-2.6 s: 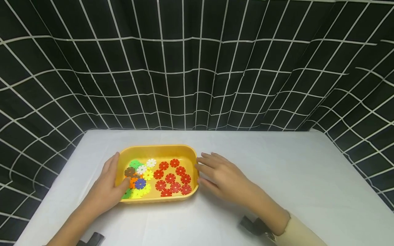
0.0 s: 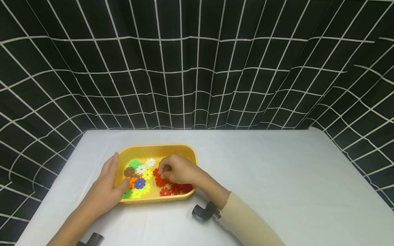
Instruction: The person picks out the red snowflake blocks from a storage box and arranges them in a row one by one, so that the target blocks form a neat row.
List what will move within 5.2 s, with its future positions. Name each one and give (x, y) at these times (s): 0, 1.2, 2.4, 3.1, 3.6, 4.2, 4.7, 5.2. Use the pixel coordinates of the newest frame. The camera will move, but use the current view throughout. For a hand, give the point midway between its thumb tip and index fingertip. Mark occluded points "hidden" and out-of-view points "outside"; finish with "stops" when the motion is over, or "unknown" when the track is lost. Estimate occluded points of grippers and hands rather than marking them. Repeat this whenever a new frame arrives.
red snowflake block: (161, 180) (177, 159) (197, 150) (200, 154) (199, 157) stops
right hand: (166, 178) (183, 156) (202, 147) (206, 151) (203, 155) (203, 155) (187, 149) (180, 192)

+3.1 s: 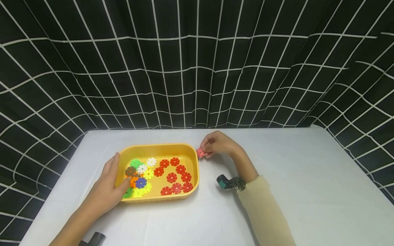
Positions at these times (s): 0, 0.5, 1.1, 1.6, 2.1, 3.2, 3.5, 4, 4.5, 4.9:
red snowflake block: (166, 191) (166, 191) (166, 191) (166, 191) (166, 191) (162, 190) (163, 190) (165, 191) (167, 187) (172, 176)
right hand: (206, 150) (204, 154) (204, 154) (187, 148) (180, 191) (166, 192) (168, 191) (171, 189) (171, 183) (177, 172)

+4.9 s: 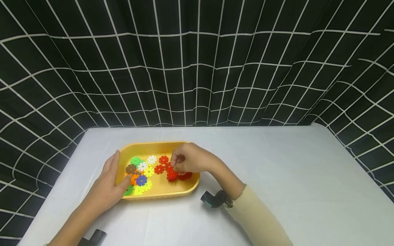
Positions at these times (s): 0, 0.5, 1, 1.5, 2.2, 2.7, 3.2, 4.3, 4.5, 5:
red snowflake block: (172, 174) (180, 163) (186, 156) (193, 152) (201, 149) (205, 151) (207, 155) stops
right hand: (178, 170) (185, 161) (192, 155) (198, 150) (208, 146) (211, 149) (213, 152) (204, 143) (193, 145) (184, 177)

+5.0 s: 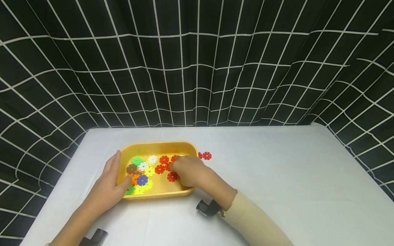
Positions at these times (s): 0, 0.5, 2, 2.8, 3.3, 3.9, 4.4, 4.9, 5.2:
red snowflake block: hidden hidden (180, 165) (188, 157) (199, 151) (209, 151) (215, 154) stops
right hand: (184, 177) (182, 177) (183, 164) (193, 154) (203, 148) (215, 147) (221, 151) stops

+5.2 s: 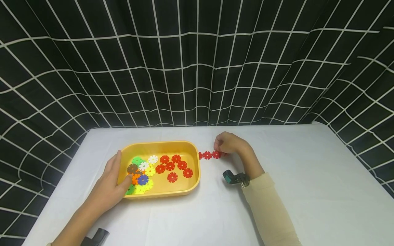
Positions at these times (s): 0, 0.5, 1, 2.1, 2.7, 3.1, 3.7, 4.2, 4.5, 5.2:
red snowflake block: (188, 173) (188, 173) hidden (174, 178) (173, 179) (172, 179) (171, 177) (174, 168) (178, 164) (186, 157)
right hand: (220, 151) (200, 141) (178, 174) (181, 179) (179, 180) (178, 178) (175, 175) (178, 168) (182, 163) (192, 155)

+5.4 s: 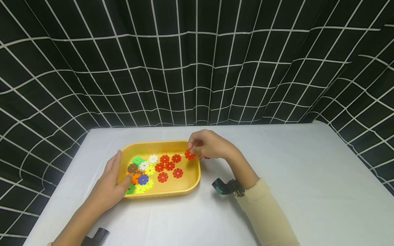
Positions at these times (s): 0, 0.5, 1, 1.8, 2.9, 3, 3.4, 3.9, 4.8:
red snowflake block: (190, 154) (203, 149) (210, 148) (213, 150) (226, 154) stops
right hand: (195, 152) (207, 147) (216, 145) (217, 146) (231, 151) (231, 151) (230, 151) (217, 139) (167, 178)

